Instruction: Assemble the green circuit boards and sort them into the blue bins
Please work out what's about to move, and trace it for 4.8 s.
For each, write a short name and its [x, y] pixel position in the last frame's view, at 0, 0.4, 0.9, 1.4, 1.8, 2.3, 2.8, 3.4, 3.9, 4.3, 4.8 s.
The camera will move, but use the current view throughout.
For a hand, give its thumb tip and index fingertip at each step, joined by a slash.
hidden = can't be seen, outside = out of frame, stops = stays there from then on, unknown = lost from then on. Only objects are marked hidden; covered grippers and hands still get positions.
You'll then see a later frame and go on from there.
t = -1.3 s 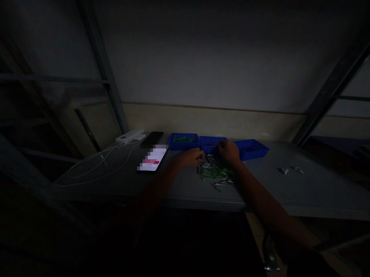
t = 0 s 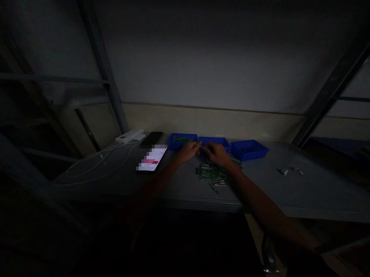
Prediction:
left hand: [201, 142]/[199, 153] [203, 148]/[204, 145] [204, 146]/[205, 146] [206, 151]/[203, 145] [202, 142]/[202, 141] [205, 147]/[204, 142] [202, 141]/[201, 148] [202, 142]/[202, 146] [203, 144]/[204, 143] [204, 144]/[204, 143] [202, 141]/[202, 147]
right hand: [203, 148]/[205, 150] [206, 146]/[207, 152] [203, 150]/[204, 144] [203, 145]/[205, 147] [204, 146]/[204, 142] [206, 143]/[208, 151] [204, 146]/[205, 147] [205, 145]/[205, 143] [207, 143]/[207, 147] [207, 143]/[207, 147] [205, 145]/[205, 144]

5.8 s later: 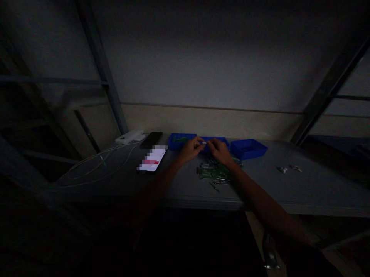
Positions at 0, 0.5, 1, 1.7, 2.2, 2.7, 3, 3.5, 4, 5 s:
left hand: [205, 145]/[205, 142] [204, 144]/[204, 141] [203, 142]/[202, 147] [202, 143]/[202, 146] [202, 143]/[203, 147] [204, 145]/[205, 144] [202, 142]/[203, 150] [204, 145]/[205, 145] [205, 146]/[205, 143] [204, 144]/[204, 148]

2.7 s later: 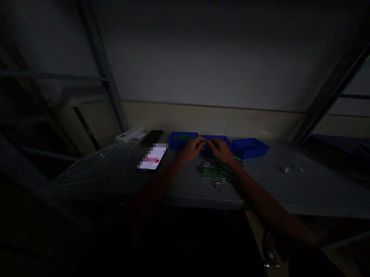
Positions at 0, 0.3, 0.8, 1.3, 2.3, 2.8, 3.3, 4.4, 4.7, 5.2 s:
small silver metal part: [206, 142] [205, 142] [206, 142] [207, 141] [207, 142] [208, 144] [219, 142] hidden hidden hidden
left hand: [205, 143]/[206, 143] [202, 140]/[203, 149] [205, 144]/[206, 144] [206, 144]/[206, 142] [205, 143]/[205, 146] [206, 146]/[206, 146] [205, 157]/[210, 156] [203, 149]/[205, 146] [204, 144]/[203, 140] [207, 150]/[207, 141]
right hand: [207, 142]/[207, 146] [205, 144]/[205, 143] [207, 142]/[207, 143] [208, 140]/[209, 148] [208, 143]/[208, 146] [210, 141]/[210, 150] [218, 140]/[220, 142] [209, 144]/[208, 147] [205, 146]/[207, 147] [209, 142]/[210, 148]

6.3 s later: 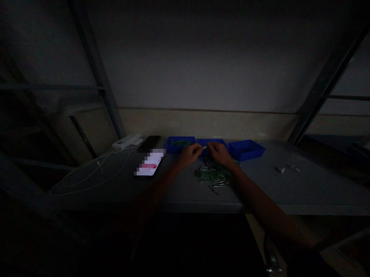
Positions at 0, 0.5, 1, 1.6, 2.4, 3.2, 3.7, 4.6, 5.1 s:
right hand: [207, 144]/[208, 152] [205, 147]/[206, 153] [202, 150]/[203, 147] [205, 145]/[207, 153] [206, 145]/[207, 152] [206, 145]/[207, 152] [205, 146]/[206, 149] [205, 146]/[206, 150] [204, 149]/[204, 145]

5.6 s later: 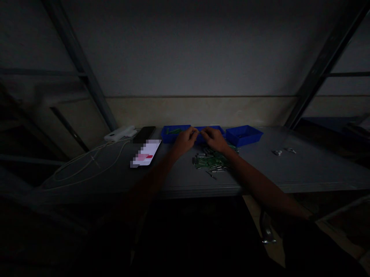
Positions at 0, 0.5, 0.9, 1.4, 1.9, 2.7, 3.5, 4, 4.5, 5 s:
small silver metal part: [200, 132] [199, 133] [200, 131] [199, 133] [200, 132] [200, 132] [199, 133] [199, 133] [212, 131] hidden
left hand: [198, 133]/[199, 134] [196, 131]/[196, 138] [198, 133]/[199, 130] [197, 132]/[198, 136] [197, 133]/[198, 133] [198, 134]/[199, 132] [197, 133]/[198, 134] [198, 135]/[199, 133] [203, 148]/[203, 147] [205, 150]/[203, 149]
right hand: [200, 132]/[200, 136] [199, 136]/[199, 134] [201, 131]/[201, 137] [200, 135]/[199, 133] [200, 131]/[200, 137] [201, 131]/[201, 138] [199, 135]/[199, 133] [200, 133]/[201, 136] [210, 131]/[212, 131] [206, 134]/[208, 136]

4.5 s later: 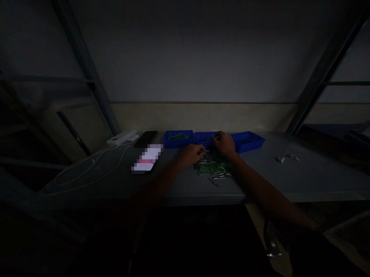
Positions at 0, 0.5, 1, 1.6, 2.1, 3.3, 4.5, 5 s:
small silver metal part: hidden hidden [203, 149] [197, 145] [199, 142] [199, 141] stops
left hand: [205, 154]/[205, 153] [207, 155]/[205, 155] [203, 155]/[202, 155] [198, 145]/[199, 150] [198, 141]/[198, 150] [198, 140]/[198, 149] [199, 141]/[200, 139] [198, 137]/[198, 146]
right hand: [212, 137]/[214, 137] [208, 139]/[210, 141] [203, 146]/[204, 148] [202, 147]/[199, 146] [203, 146]/[202, 146] [202, 143]/[201, 143] [204, 140]/[204, 142] [203, 141]/[202, 140]

